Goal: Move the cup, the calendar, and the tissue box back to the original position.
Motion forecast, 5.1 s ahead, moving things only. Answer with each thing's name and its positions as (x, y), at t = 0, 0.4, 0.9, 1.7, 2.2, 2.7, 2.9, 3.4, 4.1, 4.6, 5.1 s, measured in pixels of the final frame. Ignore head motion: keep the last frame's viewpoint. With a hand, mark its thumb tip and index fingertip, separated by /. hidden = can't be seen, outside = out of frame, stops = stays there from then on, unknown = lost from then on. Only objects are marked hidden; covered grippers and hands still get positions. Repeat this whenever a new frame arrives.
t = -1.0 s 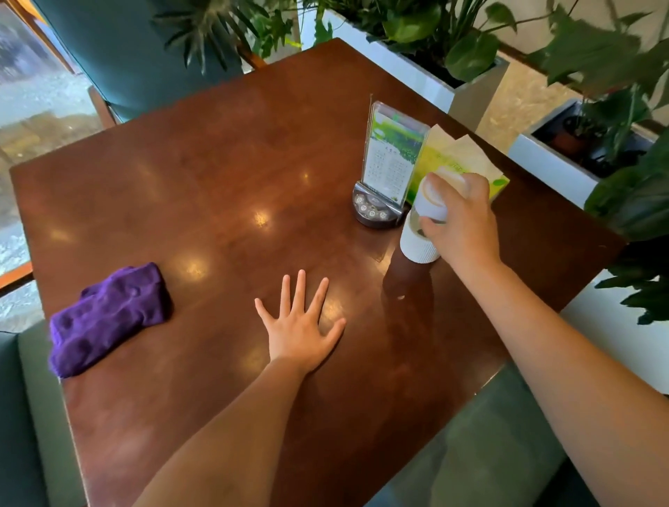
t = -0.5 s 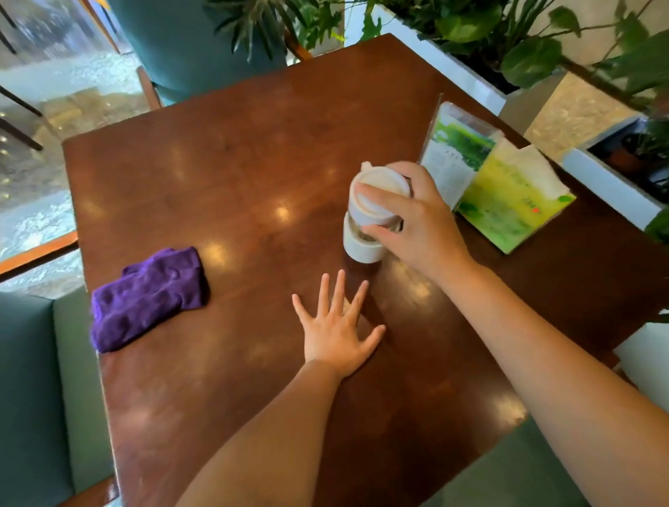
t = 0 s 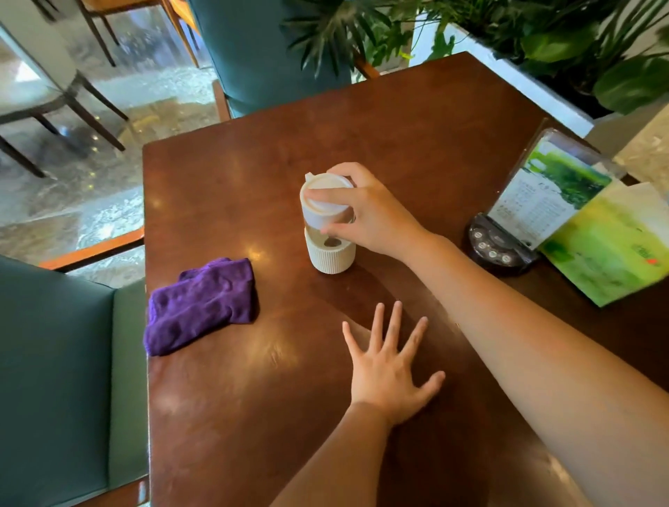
clear cup with white lid and sleeve: (329, 224) (318, 231) stops
acrylic calendar stand with black base: (537, 204) (537, 204) (537, 204) (530, 207) (441, 217) (404, 211) (401, 209) (391, 212) (383, 196) stops
right hand: (322, 230)/(307, 198) (319, 231)/(297, 202) (345, 223)/(333, 194) (590, 161)/(567, 147) (474, 155)/(455, 153) (407, 164)/(403, 147) (393, 193)/(398, 154) (379, 181)/(388, 158) (380, 177)/(372, 125) (550, 241)/(581, 184) (598, 251)/(604, 217)

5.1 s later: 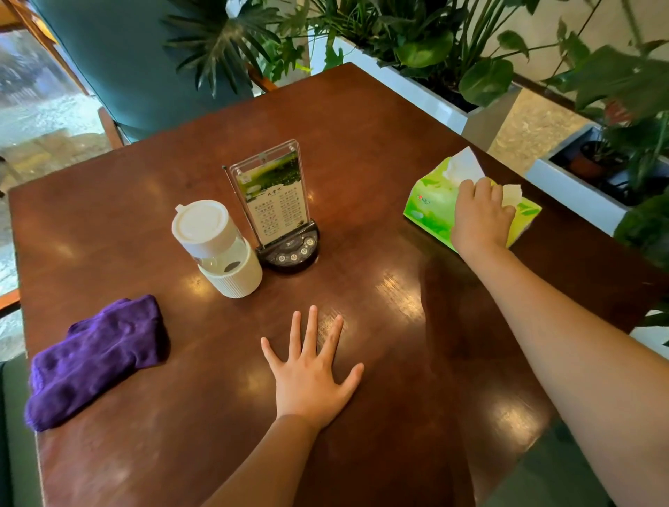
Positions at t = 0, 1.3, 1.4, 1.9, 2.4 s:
green tissue box: (470, 207) (362, 197) (361, 194) (356, 189) (352, 190)
right hand: (472, 225)/(470, 195) (351, 237)/(360, 177) (341, 235)/(362, 170) (335, 232)/(348, 183) (327, 229)/(342, 177)

